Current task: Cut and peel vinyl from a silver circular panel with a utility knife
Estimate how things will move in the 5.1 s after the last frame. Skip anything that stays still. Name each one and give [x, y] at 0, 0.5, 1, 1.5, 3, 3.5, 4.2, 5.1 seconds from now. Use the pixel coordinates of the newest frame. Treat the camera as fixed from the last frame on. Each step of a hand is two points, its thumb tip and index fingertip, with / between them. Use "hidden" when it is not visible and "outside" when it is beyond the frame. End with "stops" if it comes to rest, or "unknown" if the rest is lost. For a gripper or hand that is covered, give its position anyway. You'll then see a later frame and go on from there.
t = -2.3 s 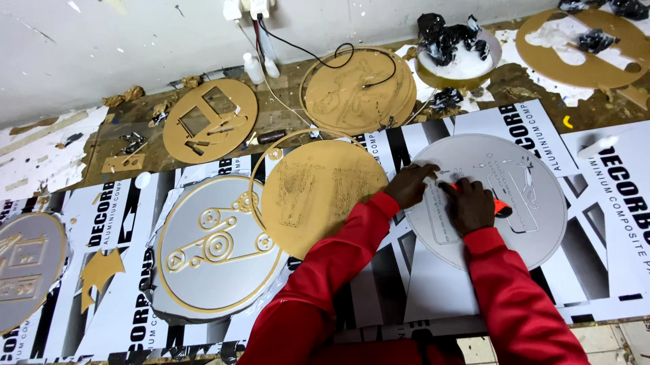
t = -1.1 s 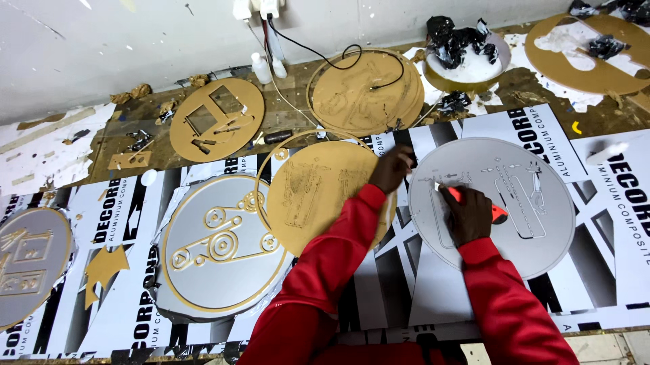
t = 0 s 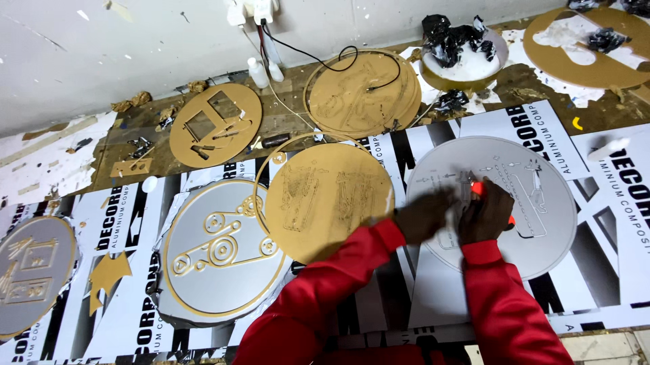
orange utility knife: [492, 203] [513, 213] [496, 210] [490, 198] [488, 194] [490, 205] [502, 231] [499, 230]
left hand: [451, 218]/[458, 196] [431, 181]/[425, 151] [458, 192]/[448, 162] [446, 185]/[444, 160] [423, 153]/[426, 137] [435, 185]/[444, 175] [446, 208]/[453, 190] [450, 209]/[456, 191]
right hand: [475, 191]/[483, 176] [498, 198]/[508, 188] [469, 210]/[461, 190] [467, 199]/[453, 181] [468, 193]/[458, 172] [461, 209]/[452, 191] [475, 232]/[465, 214] [468, 230]/[459, 212]

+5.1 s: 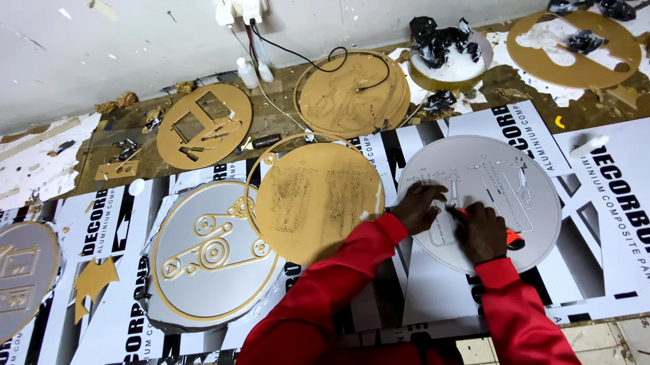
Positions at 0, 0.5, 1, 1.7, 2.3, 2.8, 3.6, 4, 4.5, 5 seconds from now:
left hand: [441, 207]/[447, 189] [438, 207]/[449, 194] [432, 188]/[445, 176] [441, 198]/[458, 193] [418, 165]/[425, 158] [395, 140]/[391, 130] [429, 182]/[436, 173] [452, 199]/[455, 197] [451, 201]/[455, 200] [457, 198]/[465, 190]
right hand: [459, 227]/[450, 210] [456, 229]/[449, 206] [459, 230]/[451, 205] [459, 230]/[453, 208] [458, 229]/[453, 208] [461, 221]/[458, 204] [467, 226]/[459, 205] [471, 223]/[459, 203] [470, 221]/[459, 202] [469, 223]/[464, 199]

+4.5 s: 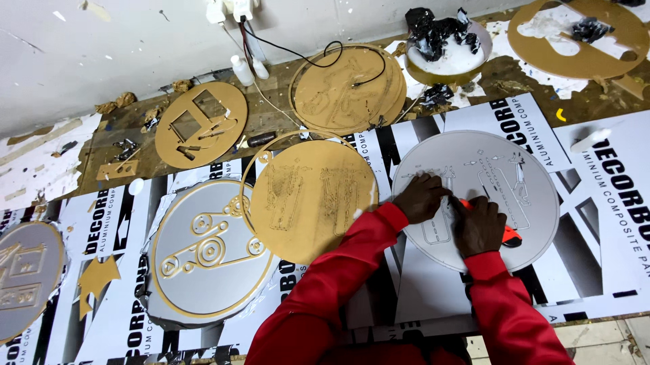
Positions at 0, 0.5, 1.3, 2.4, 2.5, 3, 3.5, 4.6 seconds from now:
orange utility knife: [486, 221] [485, 219] [485, 217] [492, 201] [495, 200] [491, 200] stops
left hand: [443, 196]/[447, 196] [449, 193]/[457, 185] [373, 129]/[379, 114] [439, 184]/[458, 163] [441, 183]/[457, 162] [439, 190]/[458, 167] [446, 177]/[464, 163] [404, 147]/[406, 140]
right hand: [463, 217]/[452, 197] [462, 218]/[457, 194] [461, 213]/[455, 194] [464, 202]/[457, 184] [466, 200]/[457, 183] [462, 199]/[458, 184] [462, 204]/[454, 179] [466, 198]/[457, 176]

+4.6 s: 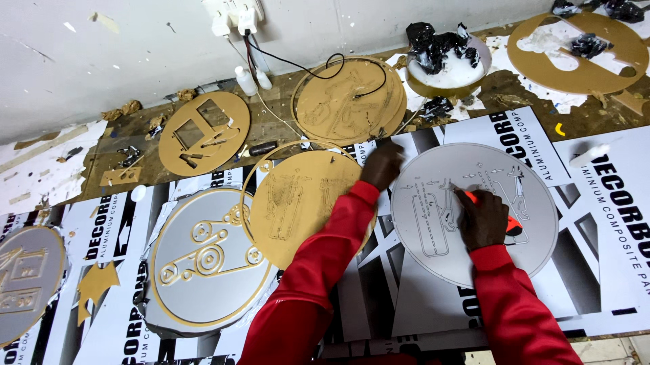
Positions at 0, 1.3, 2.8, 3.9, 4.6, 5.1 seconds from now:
orange utility knife: [490, 210] [494, 216] [484, 242] [489, 244] stops
left hand: [405, 158]/[407, 151] [437, 202]/[447, 190] [438, 219]/[456, 209] [413, 184]/[426, 166] [369, 152]/[355, 124] [398, 201]/[410, 183]
right hand: [466, 209]/[457, 188] [468, 215]/[459, 193] [458, 245]/[448, 222] [464, 237]/[457, 218] stops

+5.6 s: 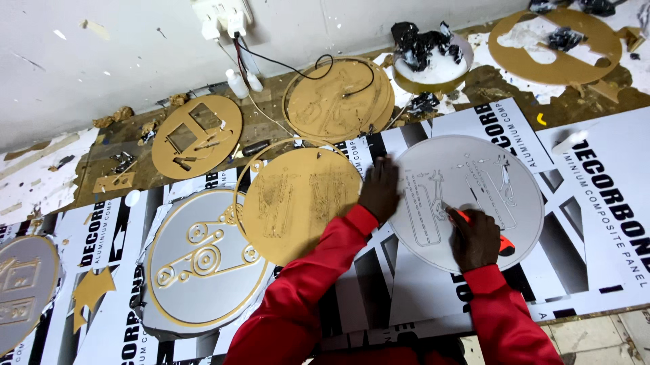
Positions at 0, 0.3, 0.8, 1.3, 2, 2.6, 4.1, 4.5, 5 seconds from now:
orange utility knife: [481, 230] [482, 230] [481, 228] [487, 238] [491, 245] [492, 245] [535, 244] [546, 251] [545, 253]
left hand: [402, 195]/[396, 167] [429, 232]/[438, 212] [405, 192]/[392, 165] [437, 222]/[447, 203] [443, 213]/[458, 204] [357, 147]/[364, 127] [475, 217]/[487, 200] [482, 230]/[500, 210] [482, 231]/[502, 220]
right hand: [458, 224]/[449, 208] [458, 223]/[449, 208] [457, 222]/[450, 206] [460, 241]/[452, 223] [463, 244]/[456, 225] [466, 244]/[455, 222] [503, 240]/[496, 220] [513, 251]/[499, 235] [511, 255]/[499, 236]

